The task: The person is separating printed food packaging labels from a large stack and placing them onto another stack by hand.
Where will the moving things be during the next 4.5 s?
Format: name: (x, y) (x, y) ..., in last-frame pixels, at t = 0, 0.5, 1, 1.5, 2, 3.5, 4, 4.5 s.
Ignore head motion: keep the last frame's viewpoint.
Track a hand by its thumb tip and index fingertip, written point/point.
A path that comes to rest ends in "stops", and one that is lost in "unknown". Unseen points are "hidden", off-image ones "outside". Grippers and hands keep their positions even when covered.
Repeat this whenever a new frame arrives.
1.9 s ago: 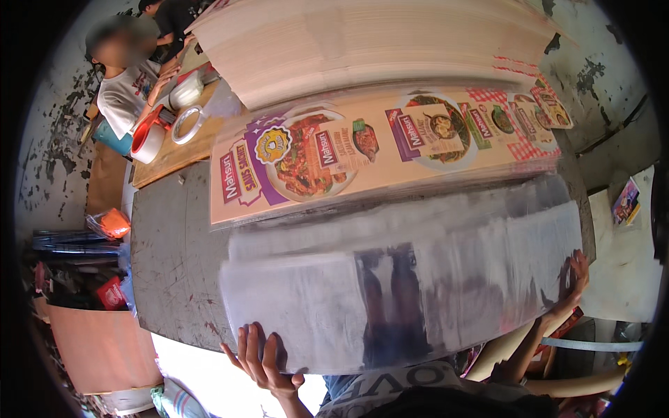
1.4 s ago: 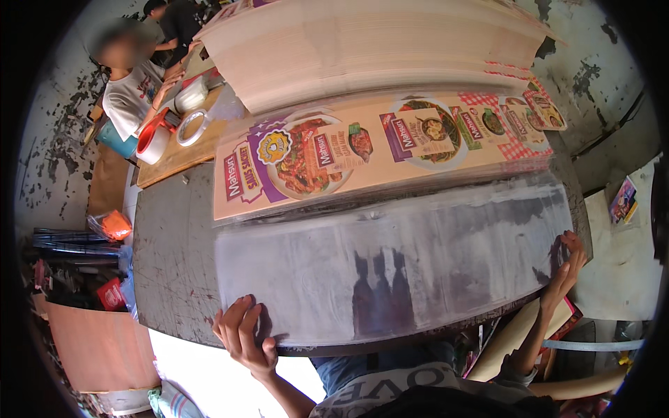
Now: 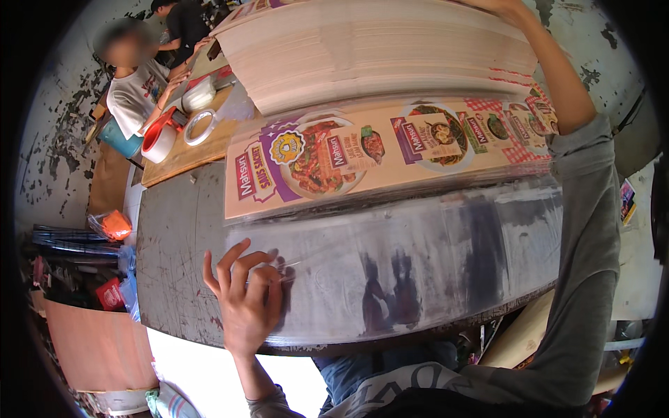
printed Mahsuri sauce label: hidden hidden hidden (306, 131) (269, 161) (399, 179) stops
clear plastic sleeve: (408, 266) (411, 266) (407, 267) (401, 265) (398, 271) (402, 274) (395, 274) (396, 274)
left hand: (269, 278)/(268, 277) (280, 287)/(268, 289) (281, 287)/(265, 288) (276, 289)/(265, 287) (263, 279)/(258, 279) (227, 249)/(218, 237) (223, 245)/(209, 228) (218, 243)/(211, 234)
right hand: outside (445, 10)/outside outside (246, 198)/(217, 67) (228, 226)/(223, 101) (459, 157)/(479, 143) (462, 157)/(479, 140) (467, 159)/(482, 140)

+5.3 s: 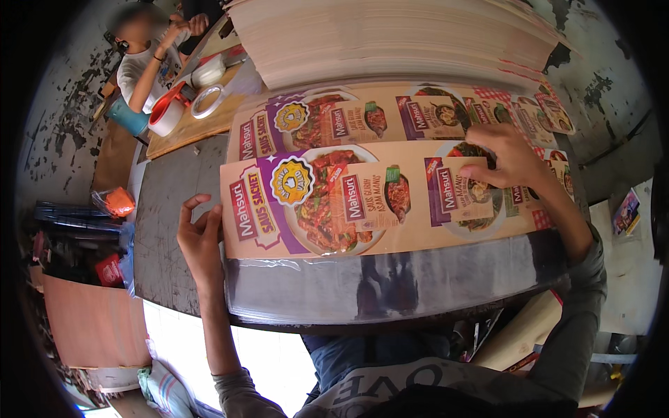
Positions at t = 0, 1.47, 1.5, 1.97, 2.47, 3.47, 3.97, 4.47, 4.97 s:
printed Mahsuri sauce label: (408, 196) (412, 219) (412, 220) (412, 229) (412, 230) (411, 243) (411, 253) (412, 254) (413, 261)
left hand: (216, 206)/(209, 197) (277, 214)/(248, 180) (276, 213)/(247, 180) (264, 207)/(249, 191) (273, 215)/(262, 184) (286, 226)/(266, 204) (262, 234)/(246, 215) (260, 226)/(249, 218) (249, 217)/(247, 220)
right hand: (463, 173)/(475, 151) (550, 193)/(557, 164) (550, 193)/(558, 165) (548, 193)/(552, 168) (545, 164)/(546, 137) (523, 215)/(543, 184) (544, 219)/(557, 192) (540, 224)/(554, 192) (530, 217)/(549, 199)

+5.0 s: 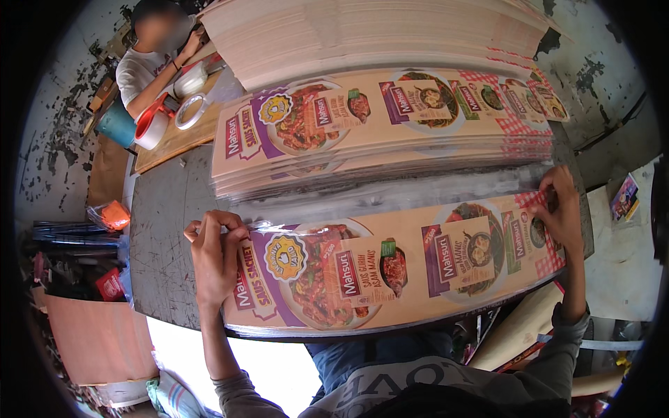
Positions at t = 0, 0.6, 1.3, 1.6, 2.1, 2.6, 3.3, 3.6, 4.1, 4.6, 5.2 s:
printed Mahsuri sauce label: (406, 264) (405, 266) (405, 267) (406, 268) (405, 270) (403, 275) (411, 287) (411, 276) (406, 165) (380, 113) (375, 108)
clear plastic sleeve: (406, 265) (405, 266) (405, 265) (406, 266) (405, 268) (403, 273) (411, 284) (411, 271) (406, 165) (380, 113) (375, 108)
left hand: (236, 229)/(234, 232) (231, 225)/(225, 227) (224, 220)/(221, 227) (229, 222)/(223, 228) (220, 233)/(210, 234) (207, 241)/(203, 227) (192, 266)/(190, 246) (185, 260)/(187, 240) (170, 179)/(167, 150) (242, 202)/(221, 151) (315, 259)/(299, 206)
right hand: (526, 210)/(546, 190) (534, 200)/(550, 189) (543, 182)/(561, 186) (545, 180)/(560, 185) (566, 188)/(571, 181) (581, 198)/(587, 180) (594, 229)/(588, 202) (611, 197)/(601, 170) (593, 111)/(582, 104) (543, 168)/(538, 111) (516, 71)/(516, 39)

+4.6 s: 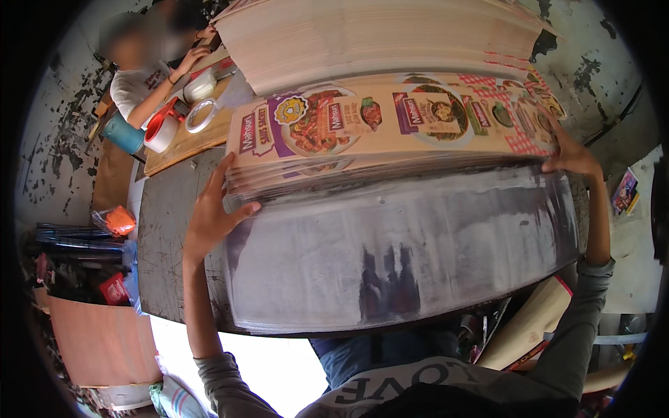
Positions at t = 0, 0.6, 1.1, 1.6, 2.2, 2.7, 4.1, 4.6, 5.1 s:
printed Mahsuri sauce label: hidden hidden hidden (396, 32) (393, 111) (398, 109) (345, 161) (410, 167) (415, 166)
clear plastic sleeve: (408, 249) (408, 249) (408, 249) (402, 253) (404, 252) (403, 253) (392, 263) stops
left hand: (253, 202)/(233, 153) (326, 255)/(310, 204) (317, 257)/(306, 210) (318, 256)/(306, 209) (306, 240)/(303, 214) (316, 275)/(296, 278) (258, 227)/(242, 225) (231, 228)/(225, 221) (222, 226)/(213, 215)
right hand: (543, 165)/(537, 110) (513, 72)/(512, 41) outside (457, 88)/(450, 59) (451, 145)/(439, 84) (472, 137)/(460, 77) (430, 168)/(438, 136) (487, 172)/(487, 141) (491, 173)/(492, 143)

